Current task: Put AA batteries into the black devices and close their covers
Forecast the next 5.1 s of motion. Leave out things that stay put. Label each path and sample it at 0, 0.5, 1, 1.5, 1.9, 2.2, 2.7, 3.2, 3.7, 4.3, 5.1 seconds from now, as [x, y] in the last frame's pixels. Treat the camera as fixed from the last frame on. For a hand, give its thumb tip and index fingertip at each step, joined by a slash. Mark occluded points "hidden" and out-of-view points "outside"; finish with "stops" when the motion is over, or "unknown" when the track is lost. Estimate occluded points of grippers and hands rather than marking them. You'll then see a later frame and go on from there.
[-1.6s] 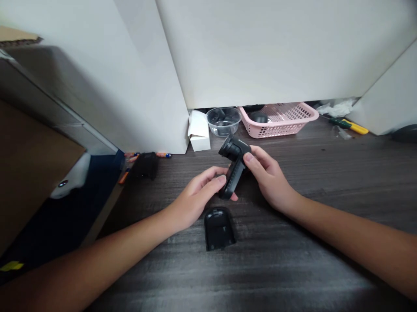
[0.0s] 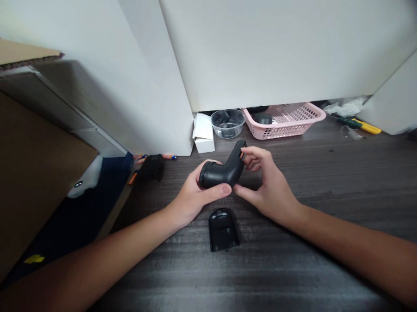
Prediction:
black electric shaver: [225, 171] [232, 175] [231, 174] [233, 171] [240, 158] [241, 163] [226, 166] [222, 165] [222, 166] [218, 170] [212, 164]
orange and blue AA battery: hidden hidden hidden hidden hidden hidden hidden hidden hidden [218, 189] [215, 181]
left hand: [230, 187]/[221, 171] [245, 201]/[228, 173] [244, 202]/[226, 175] [244, 200]/[228, 166] [230, 176]/[219, 155] [221, 164]/[231, 167] [231, 182]/[234, 169] [232, 181]/[231, 169] [233, 181]/[232, 170] [215, 168]/[233, 181] [217, 169]/[221, 173]
right hand: [235, 183]/[240, 153] [240, 177]/[234, 174] [236, 181]/[229, 167] [235, 188]/[230, 157] [236, 179]/[239, 147] [243, 175]/[243, 144] [238, 181]/[228, 157] [238, 185]/[229, 153] [242, 179]/[227, 160] [232, 190]/[228, 158] [227, 215]/[224, 206]

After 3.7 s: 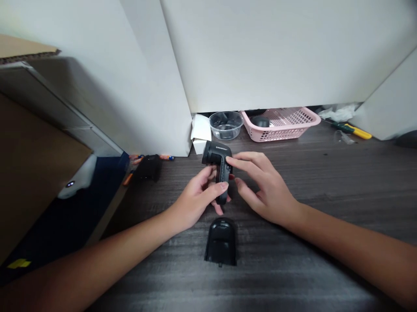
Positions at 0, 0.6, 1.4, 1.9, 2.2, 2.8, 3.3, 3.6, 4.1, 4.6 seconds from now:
black electric shaver: [220, 167] [217, 171] [210, 165] [202, 158] [207, 164] [211, 165] [207, 160] stops
black battery cover: [221, 242] [221, 242] [221, 242] [230, 186] [239, 170] [239, 173] [241, 171] [241, 173] [240, 176] [238, 176]
orange and blue AA battery: hidden [218, 190] [216, 182] [209, 177] [208, 184] [209, 189] [214, 175] [212, 180] [211, 185] [212, 180]
left hand: [231, 183]/[231, 171] [213, 169]/[231, 182] [216, 170]/[219, 174] [211, 165]/[211, 160] [213, 171]/[215, 172] [215, 178]/[220, 179] [213, 164]/[214, 162] [217, 165]/[216, 166] [219, 171]/[218, 172] [215, 166]/[216, 168]
right hand: [240, 181]/[226, 162] [230, 192]/[226, 160] [225, 217]/[222, 208] [231, 186]/[232, 177] [238, 171]/[243, 167] [234, 175]/[243, 174] [236, 174]/[249, 178] [236, 175]/[250, 179] [234, 179]/[249, 182] [233, 178]/[248, 182]

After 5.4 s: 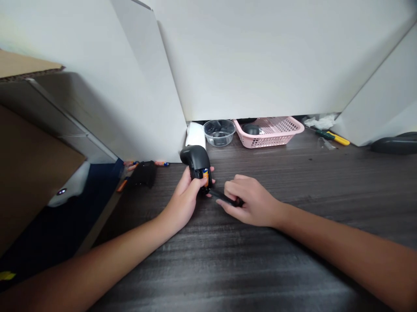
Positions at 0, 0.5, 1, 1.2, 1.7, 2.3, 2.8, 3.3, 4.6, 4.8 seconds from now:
black electric shaver: [198, 166] [198, 163] [207, 164] [209, 164] [211, 164] [214, 166] [222, 175] [259, 177] [392, 159] [392, 159]
black battery cover: [225, 198] [225, 194] [226, 183] [225, 188] [222, 186] [221, 182] [228, 186] [262, 190] hidden hidden
orange and blue AA battery: [206, 178] [219, 182] [245, 171] [256, 166] stops
black electric shaver: [251, 129] [251, 129] [251, 129] [251, 129] [251, 129] [251, 129] [251, 129] [251, 129] [249, 127] [251, 115]
left hand: [209, 177]/[207, 165] [198, 169]/[205, 161] [213, 175]/[215, 167] [216, 178]/[213, 166] [214, 176]/[214, 167] [217, 179]/[216, 169] [225, 193]/[224, 178] [221, 184]/[231, 193] [229, 202]/[231, 211] [218, 186]/[228, 198]
right hand: [221, 204]/[238, 204] [220, 200]/[235, 199] [225, 189]/[240, 193] [219, 199]/[237, 194] [219, 198]/[227, 195] [215, 204]/[221, 163] [220, 214]/[222, 154] [248, 209]/[268, 151] [247, 125]/[256, 127] [262, 110]/[261, 114]

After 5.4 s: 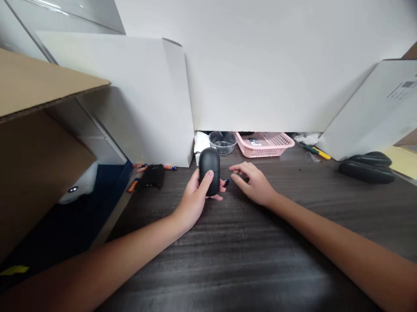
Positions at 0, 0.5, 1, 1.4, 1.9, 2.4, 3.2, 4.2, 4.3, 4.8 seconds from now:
orange and blue AA battery: [256, 173] [256, 173] [256, 173] [256, 173] [256, 173] [251, 172] [241, 169] [224, 179] [222, 182] hidden
orange and blue AA battery: [225, 183] [232, 176] [230, 178] [229, 182] [223, 184] [217, 187] [218, 184] [225, 180] [224, 183] hidden
black electric shaver: [209, 169] [211, 171] [216, 172] [217, 173] [223, 174] [216, 174] [216, 173] [225, 171] [226, 170] [230, 174]
black battery cover: [210, 184] [214, 184] [217, 188] [222, 213] stops
left hand: [215, 171]/[216, 173] [219, 174]/[217, 173] [217, 175]/[220, 176] [219, 175]/[221, 175] [224, 179]/[228, 178] [224, 175]/[221, 180] [221, 174]/[221, 176] [228, 186]/[227, 171] [228, 186]/[227, 170] [228, 189]/[233, 180]
right hand: [231, 174]/[228, 168] [231, 179]/[229, 178] [232, 182]/[228, 180] [233, 184]/[227, 179] [228, 188]/[222, 185] [229, 183]/[233, 177] [239, 174]/[238, 170] [232, 185]/[239, 151] [231, 184]/[241, 151] [231, 182]/[239, 154]

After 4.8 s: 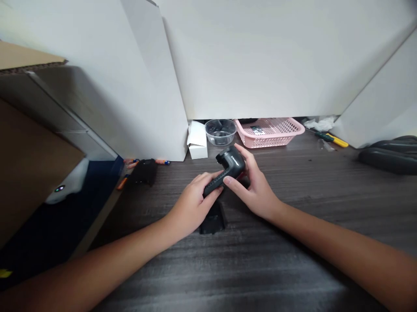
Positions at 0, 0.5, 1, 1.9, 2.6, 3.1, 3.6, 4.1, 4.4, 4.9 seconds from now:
orange and blue AA battery: hidden hidden hidden [216, 188] [208, 184] hidden hidden hidden hidden hidden
black electric shaver: [225, 169] [225, 169] [226, 170] [223, 172] [214, 175] [214, 169] [218, 171] stops
left hand: [223, 187]/[229, 176] [221, 186]/[225, 173] [222, 189]/[226, 170] [225, 191]/[218, 195] [225, 185]/[220, 181] [207, 172]/[213, 182] [208, 167]/[215, 186] [208, 163]/[215, 188] [207, 164]/[225, 186] [206, 164]/[225, 187]
right hand: [225, 180]/[235, 146] [226, 178]/[235, 147] [221, 185]/[234, 145] [230, 170]/[231, 155] [227, 184]/[225, 155] [229, 172]/[232, 153] [231, 176]/[230, 156] [232, 181]/[235, 154] [232, 178]/[233, 157] [231, 174]/[230, 159]

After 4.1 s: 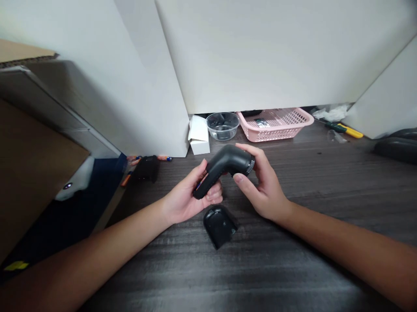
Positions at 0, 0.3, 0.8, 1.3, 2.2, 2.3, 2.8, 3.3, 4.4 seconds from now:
black electric shaver: [223, 166] [222, 166] [221, 166] [218, 167] [230, 167] [230, 166] [229, 165] [229, 162] [224, 178]
left hand: [209, 158]/[217, 184] [208, 159]/[227, 181] [207, 159]/[227, 182] [202, 159]/[218, 180] [213, 167]/[229, 166] [204, 167]/[229, 164] [219, 188]/[227, 163] [218, 184]/[225, 160] [233, 204]/[232, 177]
right hand: [234, 176]/[237, 148] [234, 173]/[235, 151] [233, 169]/[232, 154] [230, 173]/[230, 149] [243, 156]/[234, 160] [244, 154]/[237, 161] [243, 151]/[228, 165] [245, 149]/[233, 166] [225, 203]/[227, 156]

